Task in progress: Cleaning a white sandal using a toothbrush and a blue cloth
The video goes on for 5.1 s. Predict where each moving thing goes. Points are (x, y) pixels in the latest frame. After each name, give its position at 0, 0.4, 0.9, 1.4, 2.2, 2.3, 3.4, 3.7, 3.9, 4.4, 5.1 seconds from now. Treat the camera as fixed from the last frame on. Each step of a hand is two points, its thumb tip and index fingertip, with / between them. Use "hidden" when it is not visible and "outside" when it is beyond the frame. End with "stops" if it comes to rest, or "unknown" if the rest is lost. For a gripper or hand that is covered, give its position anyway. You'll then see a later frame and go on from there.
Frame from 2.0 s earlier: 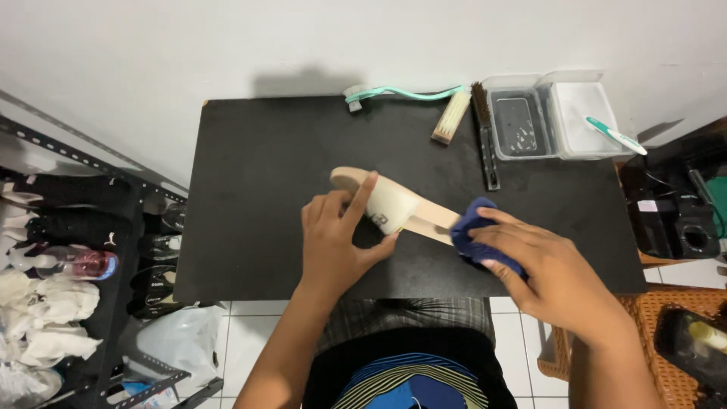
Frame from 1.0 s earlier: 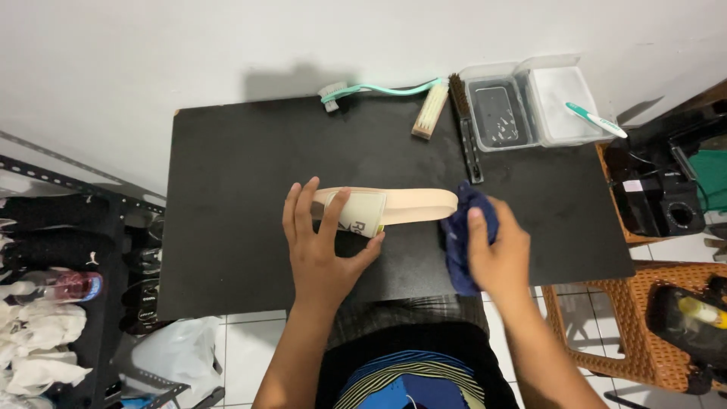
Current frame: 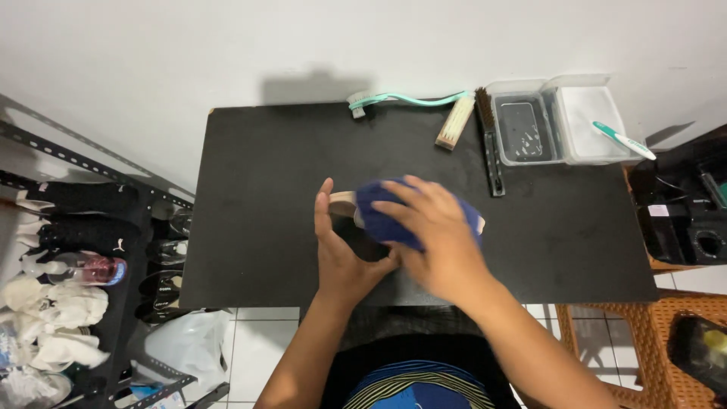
cream Reebok slide sandal: (361, 208) (364, 210) (401, 214) stops
blue cloth: (415, 212) (413, 209) (491, 224) (512, 220) (503, 255) (528, 254) (580, 237) (574, 227) stops
white and teal toothbrush: (624, 140) (624, 140) (624, 140) (624, 140) (624, 140) (624, 140) (624, 140) (624, 140) (624, 140) (632, 153) (623, 156)
left hand: (394, 238)/(320, 194) (398, 244)/(329, 194) (401, 242)/(345, 191) (402, 242)/(343, 191) (401, 239)/(341, 189) (399, 238)/(340, 192) (387, 218)/(345, 188) (380, 238)/(346, 197) (384, 242)/(334, 191) stops
right hand: (388, 245)/(377, 206) (394, 240)/(379, 204) (480, 234)/(487, 208) (497, 226)/(508, 202) (501, 235)/(500, 233) (560, 225)/(551, 218) (598, 216)/(631, 208) (618, 214)/(649, 231) (619, 216)/(686, 223) (640, 162)/(652, 164) (644, 181)/(649, 179)

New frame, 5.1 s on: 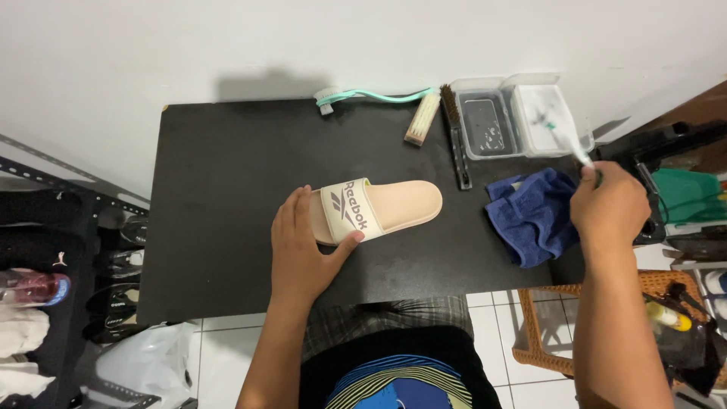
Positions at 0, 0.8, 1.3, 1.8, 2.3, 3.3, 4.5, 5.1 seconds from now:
cream Reebok slide sandal: (374, 209) (374, 210) (373, 211) (373, 211) (374, 210) (368, 206) (389, 197) (392, 202)
white and teal toothbrush: (575, 147) (586, 156) (581, 162) (580, 163) (587, 160) (576, 188) (437, 230) (421, 230)
left hand: (358, 235)/(308, 189) (358, 237)/(307, 190) (356, 237)/(306, 190) (356, 237)/(306, 191) (356, 237)/(308, 192) (355, 218)/(334, 180) (389, 261)/(338, 202) (387, 260)/(345, 210)
right hand: (592, 169)/(596, 167) (595, 184)/(598, 180) (590, 192)/(592, 188) (593, 190)/(596, 186) (595, 188)/(602, 183) (581, 229)/(579, 216) (459, 246)/(447, 240) (433, 244)/(428, 243)

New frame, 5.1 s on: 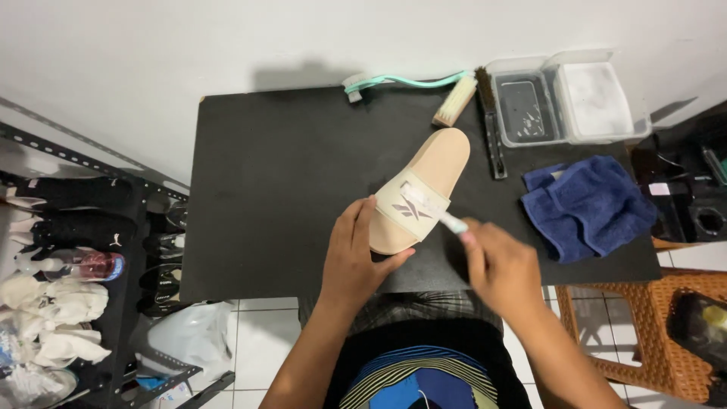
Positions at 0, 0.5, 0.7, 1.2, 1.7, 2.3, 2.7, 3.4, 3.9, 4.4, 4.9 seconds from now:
cream Reebok slide sandal: (420, 191) (425, 189) (428, 191) (434, 190) (436, 189) (437, 191) (438, 192) (432, 190) (423, 184) stops
white and teal toothbrush: (450, 220) (455, 229) (465, 216) (470, 206) (471, 211) (469, 209) (464, 218) (456, 227) (445, 228) (431, 220) (433, 221)
left hand: (413, 250)/(372, 199) (403, 242)/(383, 210) (403, 239)/(390, 215) (399, 238)/(403, 222) (400, 239)/(404, 219) (400, 241)/(405, 219) (401, 240)/(404, 223) (404, 243)/(391, 212) (403, 238)/(375, 199) (404, 238)/(364, 190) (404, 236)/(367, 190)
right hand: (463, 235)/(457, 234) (474, 254)/(469, 241) (487, 243)/(484, 232) (488, 221)/(484, 217) (488, 234)/(485, 227) (482, 232)/(487, 226) (477, 238)/(483, 222) (467, 248)/(466, 243) (449, 240)/(457, 253) (432, 235)/(442, 244) (438, 235)/(446, 240)

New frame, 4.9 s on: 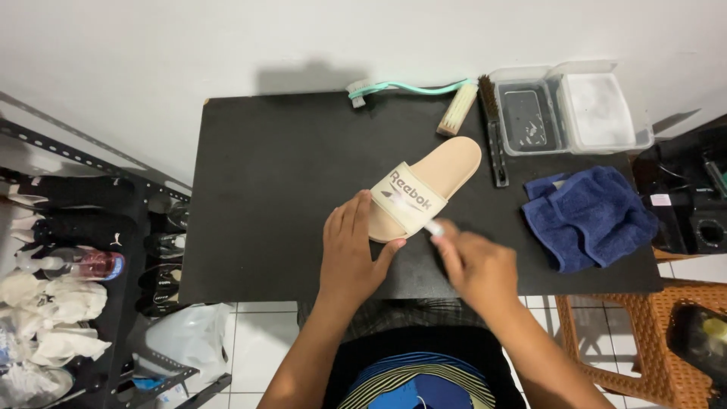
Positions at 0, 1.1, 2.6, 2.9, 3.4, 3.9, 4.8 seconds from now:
white and teal toothbrush: (433, 227) (438, 235) (457, 230) (459, 231) (459, 222) (458, 211) (446, 235)
left hand: (404, 241)/(368, 195) (404, 240)/(367, 193) (405, 240)/(379, 193) (390, 236)/(366, 197) (380, 227)/(369, 193) stops
right hand: (438, 241)/(446, 247) (443, 251)/(448, 253) (467, 248)/(462, 248) (467, 250)/(461, 247) (468, 241)/(462, 241) (465, 231)/(459, 225) (451, 250)/(447, 252)

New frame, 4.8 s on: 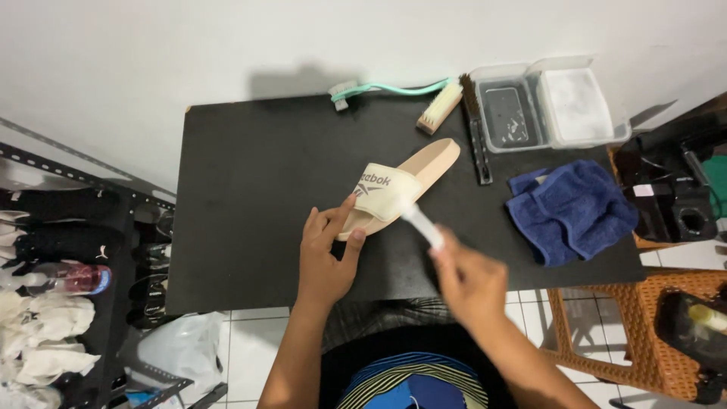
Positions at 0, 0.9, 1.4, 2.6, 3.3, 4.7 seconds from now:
cream Reebok slide sandal: (398, 190) (403, 194) (405, 196) (412, 198) (423, 205) (426, 207)
white and teal toothbrush: (432, 235) (443, 226) (433, 232) (421, 236) (464, 213) (432, 240)
left hand: (361, 228)/(352, 195) (383, 244)/(355, 195) (394, 251)/(354, 197) (401, 255)/(362, 205) (396, 253)/(383, 225) (396, 256)/(382, 227)
right hand: (437, 249)/(434, 252) (451, 243)/(453, 246) (443, 245)/(444, 257) (427, 253)/(426, 257) (481, 231)/(478, 218) (442, 262)/(446, 243)

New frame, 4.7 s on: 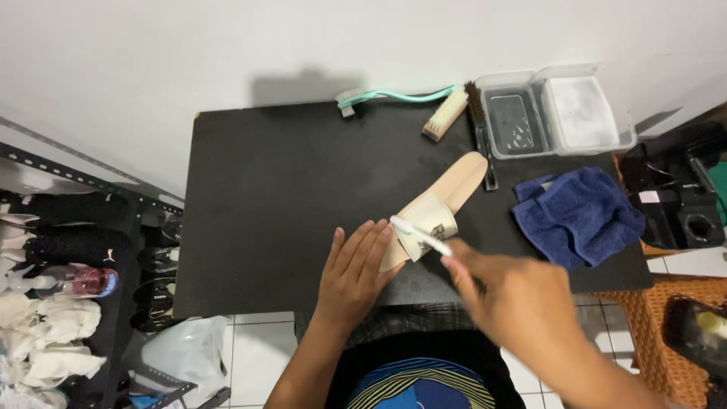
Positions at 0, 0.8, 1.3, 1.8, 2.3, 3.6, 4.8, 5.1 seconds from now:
cream Reebok slide sandal: (433, 212) (421, 207) (414, 203) stops
white and teal toothbrush: (438, 245) (446, 234) (432, 237) (424, 239) (442, 222) (452, 231) (431, 254) (427, 256)
left hand: (402, 261)/(389, 232) (405, 256)/(373, 216) (403, 258)/(364, 210) (403, 255)/(360, 206) (401, 257)/(357, 209) (396, 251)/(365, 200) (383, 247)/(362, 205) (378, 246)/(363, 205)
right hand: (449, 268)/(453, 249) (450, 249)/(453, 258) (437, 248)/(440, 253) (429, 253)/(428, 251) (450, 236)/(450, 233) (462, 246)/(459, 240) (445, 277)/(437, 264) (439, 274)/(434, 257)

